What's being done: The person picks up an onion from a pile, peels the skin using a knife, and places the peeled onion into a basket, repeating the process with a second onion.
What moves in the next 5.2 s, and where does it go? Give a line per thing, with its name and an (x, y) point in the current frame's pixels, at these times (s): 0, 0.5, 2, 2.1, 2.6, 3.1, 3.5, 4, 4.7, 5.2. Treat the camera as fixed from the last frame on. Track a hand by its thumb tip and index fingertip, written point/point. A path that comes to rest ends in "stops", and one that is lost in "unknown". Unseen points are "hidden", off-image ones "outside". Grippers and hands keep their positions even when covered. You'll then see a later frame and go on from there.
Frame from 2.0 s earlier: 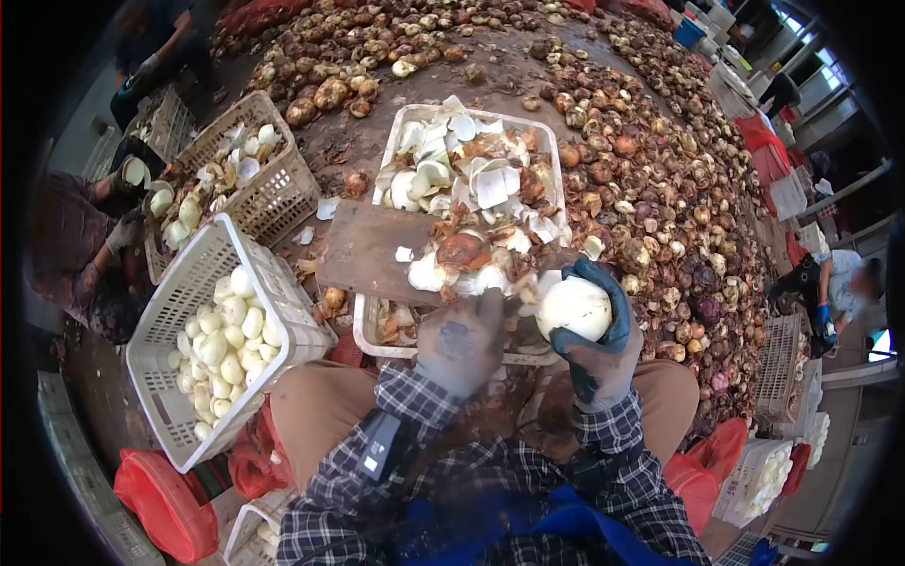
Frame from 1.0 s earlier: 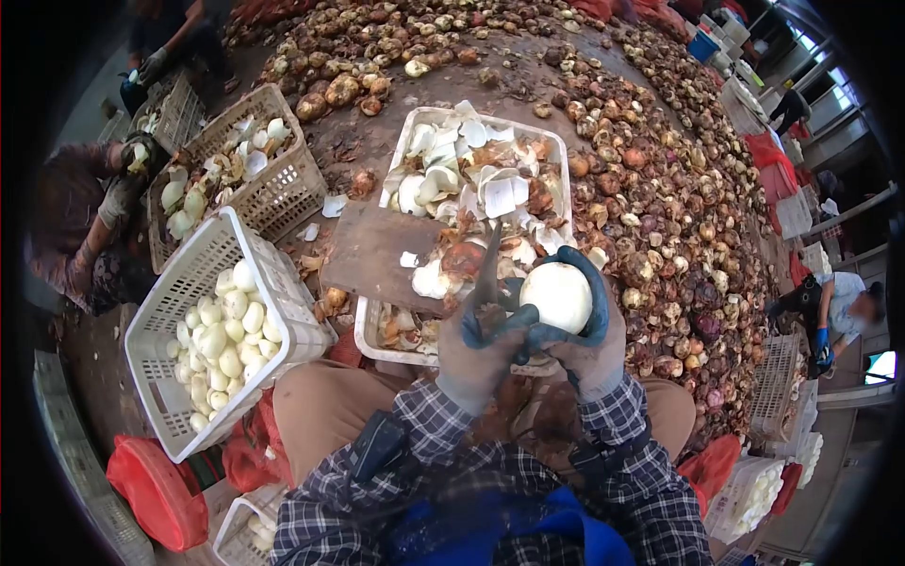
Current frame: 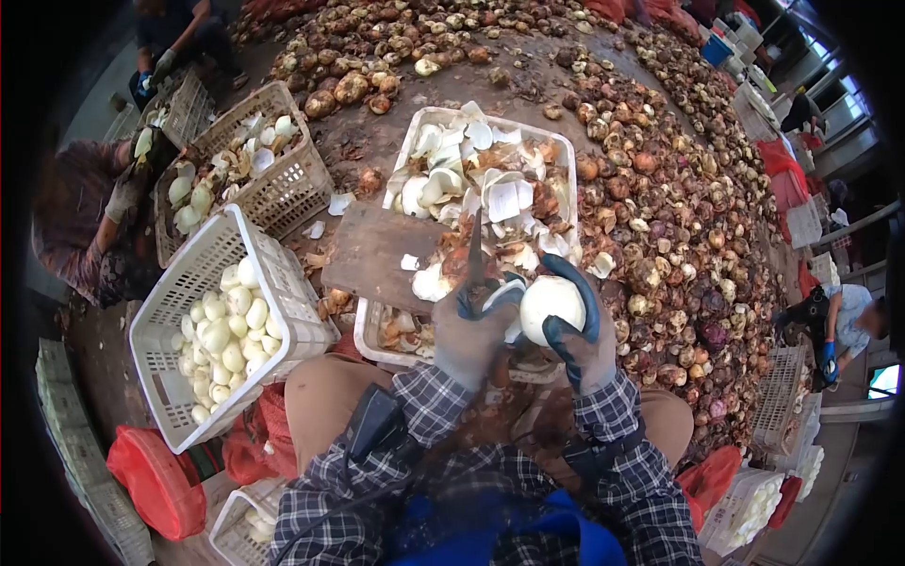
peeled white onion: (553, 310) (574, 309) (570, 315) (577, 315) (760, 420) hidden hidden hidden hidden hidden
wooden-handled knife: (475, 260) (487, 271) (458, 265) (440, 243) (485, 270) (475, 269) (475, 265) (457, 258) stops
left hand: (515, 303)/(505, 287) (528, 299)/(509, 263) (487, 266)/(476, 248) (475, 254)/(460, 238) (498, 286)/(502, 280) (494, 276)/(495, 275) (491, 275)/(493, 274) (471, 275)/(464, 262) (472, 275)/(453, 251) (467, 285)/(458, 276)
right hand: (552, 325)/(561, 267) (591, 309)/(562, 272) (604, 311)/(552, 276) (616, 300)/(553, 276) (775, 432)/(770, 410) (683, 522)/(677, 533) (718, 425)/(730, 424) (658, 397)/(668, 390) (654, 382)/(672, 379) (640, 383)/(652, 384)

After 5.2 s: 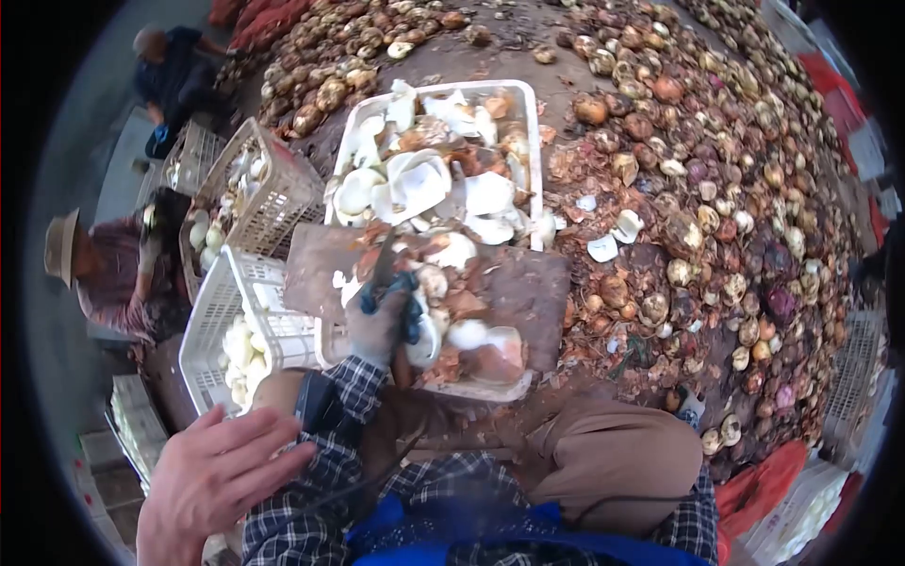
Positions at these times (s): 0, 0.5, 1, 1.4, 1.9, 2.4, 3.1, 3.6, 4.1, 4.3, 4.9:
wooden-handled knife: (382, 272) (444, 316) (277, 243) (237, 303) (213, 296) (210, 301) (183, 329) (429, 339) hidden hidden hidden
brown-skinned onion: hidden (697, 280) (492, 292) (493, 289) (490, 290) (489, 293) (490, 293) (496, 297) (496, 298) (498, 299) (545, 293)
left hand: (394, 294)/(392, 282) (447, 361)/(453, 332) (303, 451)/(296, 419) (284, 431)/(278, 412) (288, 451)/(276, 437) (271, 441)/(249, 430) (201, 408)/(232, 420) (427, 349)/(424, 303) (454, 344)/(446, 310) (462, 328)/(455, 307) (447, 393)/(454, 351)
right hand: (690, 370)/(707, 370) (709, 277)/(700, 233) (487, 331)/(512, 254) (485, 327)/(512, 251) (483, 332)/(510, 251) (486, 337)/(507, 248) (484, 335)/(501, 250) (485, 339)/(509, 260) (482, 338)/(514, 265) (486, 337)/(516, 265) (531, 281)/(566, 240)

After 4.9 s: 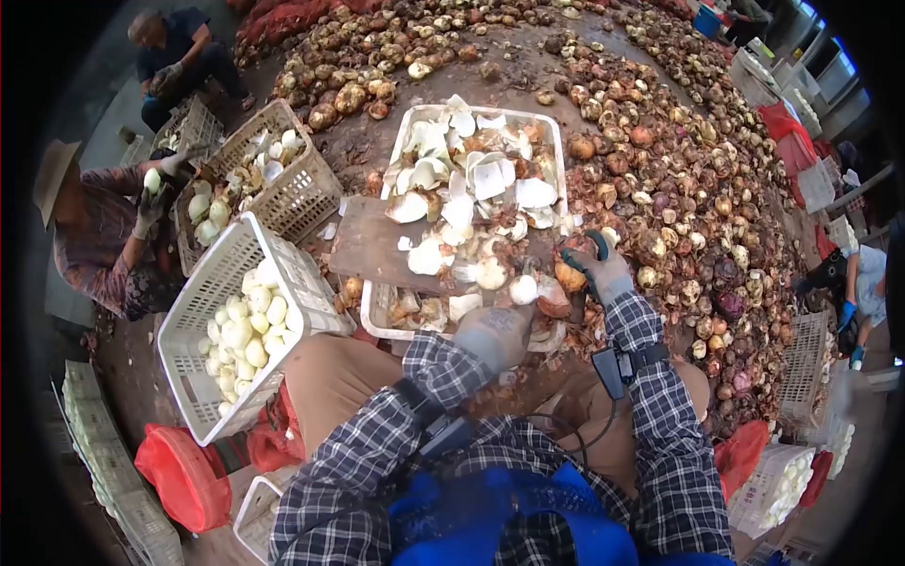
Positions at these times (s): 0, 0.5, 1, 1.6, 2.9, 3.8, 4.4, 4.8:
wooden-handled knife: hidden hidden (501, 258) (532, 311) hidden (511, 200) (551, 267) (551, 262)
brown-skinned onion: (574, 267) (568, 265) (551, 280) (550, 274) (592, 251) (562, 254) (595, 231) (598, 225)
left hand: (515, 334)/(515, 305) (470, 241)/(475, 229) (504, 265)/(492, 250) (535, 329)/(517, 294) (516, 326)/(503, 312) (522, 236)/(521, 212) (536, 300)/(543, 263) (535, 304)/(541, 263)
right hand: (569, 255)/(588, 232) (571, 248)/(573, 236) (569, 270)/(570, 261) (571, 261)/(583, 238) (603, 242)/(593, 227) (577, 257)/(567, 220) (577, 253)/(601, 194) (583, 253)/(605, 188)

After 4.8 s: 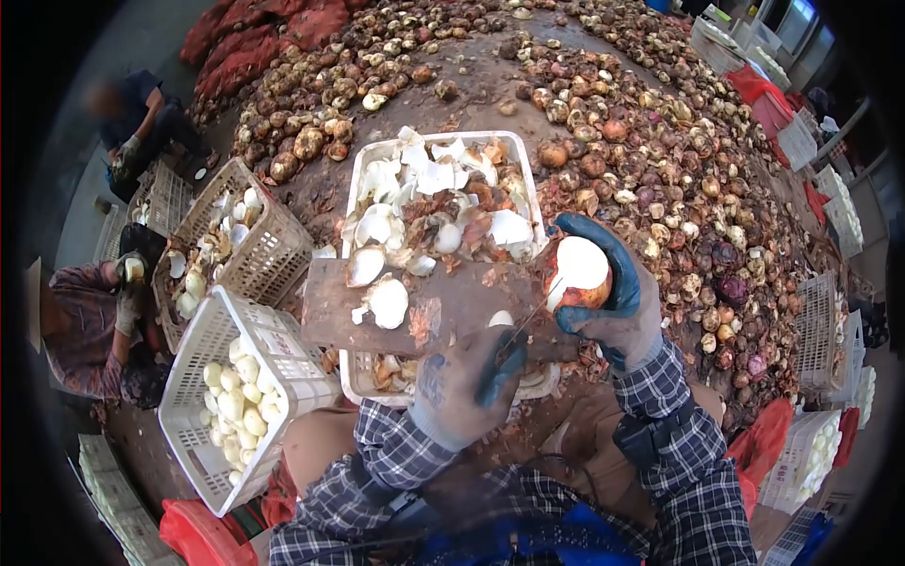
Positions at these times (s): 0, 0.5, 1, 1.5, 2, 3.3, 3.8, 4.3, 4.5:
wooden-handled knife: (523, 325) (514, 312) (505, 301) (497, 290) (533, 318) (519, 307) (522, 310) (493, 310) (487, 314)
brown-skinned onion: (573, 276) (580, 265) (601, 250) (573, 269) (572, 268) (568, 268) (560, 273) (561, 278) (554, 287)
left hand: (511, 376)/(510, 330) (512, 375)/(510, 335) (512, 371)/(509, 329) (484, 338)/(479, 299) (495, 349)/(494, 309) (496, 352)/(485, 307) (496, 358)/(489, 308) (481, 353)/(482, 317) (479, 355)/(478, 321)
right hand: (556, 318)/(577, 223) (576, 297)/(594, 211) (633, 262)/(615, 225) (609, 260)/(589, 243) (607, 269)/(590, 246) (561, 288)/(584, 229) (553, 302)/(582, 232) (537, 307)/(579, 233) (547, 310)/(561, 246)

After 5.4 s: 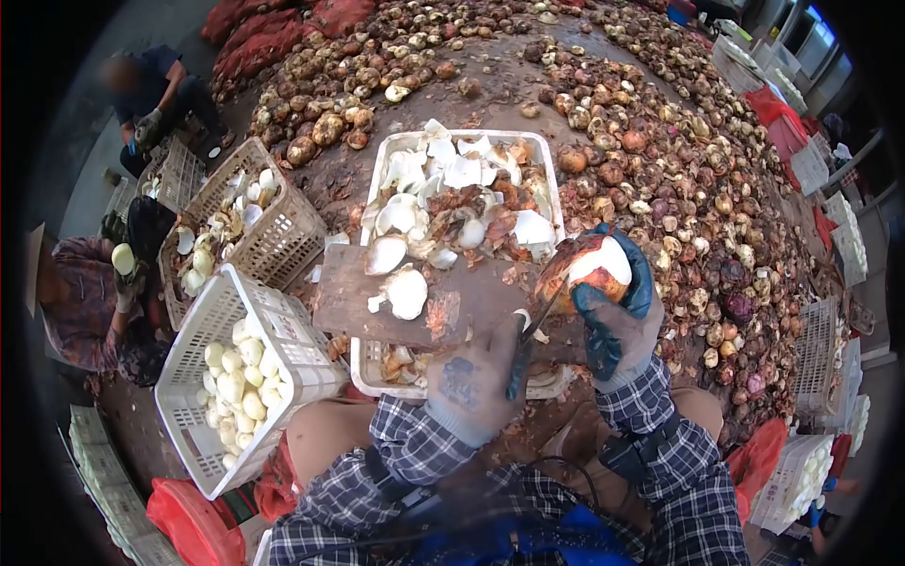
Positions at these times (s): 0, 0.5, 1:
left hand: (516, 369)/(510, 313) (516, 348)/(518, 305) (518, 355)/(511, 305)
right hand: (590, 300)/(608, 236) (592, 291)/(619, 239) (607, 284)/(620, 238)

